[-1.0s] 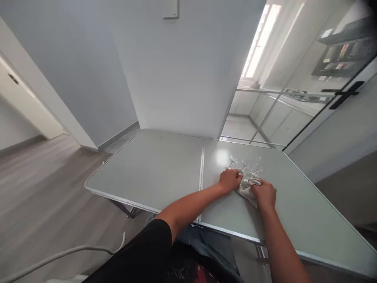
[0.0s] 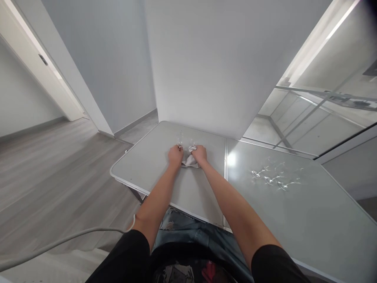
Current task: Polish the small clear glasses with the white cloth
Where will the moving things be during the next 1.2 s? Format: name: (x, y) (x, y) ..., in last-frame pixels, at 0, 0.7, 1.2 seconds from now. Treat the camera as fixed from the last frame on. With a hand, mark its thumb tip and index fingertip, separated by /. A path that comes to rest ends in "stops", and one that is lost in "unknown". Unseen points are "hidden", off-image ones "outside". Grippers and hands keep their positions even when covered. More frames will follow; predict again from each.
white cloth: (190, 159) (275, 195) (278, 191)
left hand: (182, 148)/(181, 150) (242, 171)/(238, 168) (262, 173)/(261, 172)
right hand: (193, 152)/(191, 150) (285, 187)/(289, 186) (286, 181)/(287, 179)

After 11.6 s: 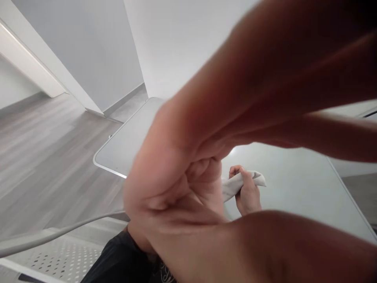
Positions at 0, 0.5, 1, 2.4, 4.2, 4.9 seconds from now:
white cloth: hidden hidden hidden (213, 169) (238, 157) (230, 160)
small clear glass: hidden hidden hidden (217, 162) (226, 148) (222, 152)

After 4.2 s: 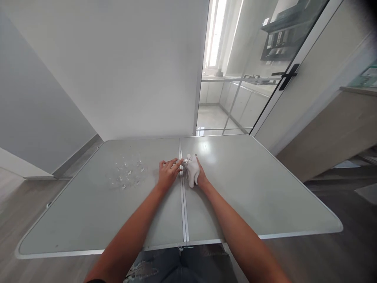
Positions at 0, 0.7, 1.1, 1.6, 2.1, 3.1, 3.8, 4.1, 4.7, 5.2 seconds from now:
left hand: (179, 169)/(182, 161) (182, 173)/(177, 165) (182, 171)/(179, 162) (183, 173)/(180, 165) (182, 173)/(179, 166) (183, 172)/(179, 166) (183, 173)/(179, 167) (184, 173)/(180, 167) (183, 167)/(185, 171) (187, 170)/(187, 174)
right hand: (188, 161)/(188, 161) (187, 173)/(192, 168) (187, 168)/(191, 164) (189, 166)/(190, 164) (187, 167)/(189, 165) (184, 170)/(192, 166) (187, 171)/(193, 166) (185, 172)/(193, 166) (192, 161)/(186, 163) (188, 164)/(189, 161)

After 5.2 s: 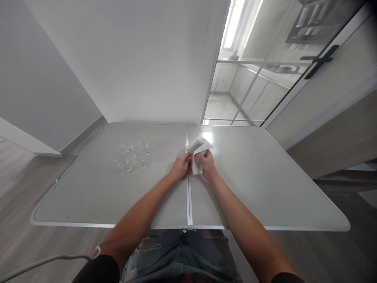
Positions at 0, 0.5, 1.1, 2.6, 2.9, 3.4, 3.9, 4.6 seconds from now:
small clear glass: (194, 156) (195, 156) (195, 157) (191, 149) (190, 148) (192, 150) (196, 155) (193, 156)
left hand: (195, 158)/(194, 162) (196, 158)/(191, 168) (194, 158)/(192, 167) (182, 154)/(182, 150) (182, 152)/(181, 149) (186, 156)/(184, 152) (188, 158)/(188, 157) (187, 158)/(187, 158)
right hand: (197, 152)/(197, 149) (201, 153)/(202, 149) (202, 149)/(201, 149) (207, 153)/(205, 155) (209, 151)/(208, 156) (203, 151)/(207, 141) (203, 152)/(201, 139) (202, 152)/(198, 144)

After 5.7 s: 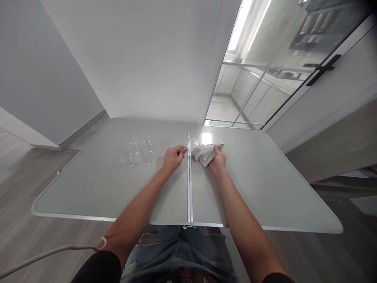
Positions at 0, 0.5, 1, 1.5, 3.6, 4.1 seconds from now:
white cloth: (206, 154) (203, 152) (202, 150) (201, 150) (196, 150) (193, 152)
small clear glass: (194, 147) (195, 152) (202, 151) (201, 152) (192, 147) (189, 144)
left hand: (186, 149)/(187, 153) (192, 149)/(194, 159) (199, 157)/(196, 163) (200, 158)/(195, 166) (193, 153)/(191, 161) (187, 157)/(189, 161)
right hand: (215, 143)/(214, 145) (209, 146)/(204, 145) (210, 145)/(202, 146) (211, 146)/(203, 145) (204, 147)/(192, 148) (190, 156)/(190, 157)

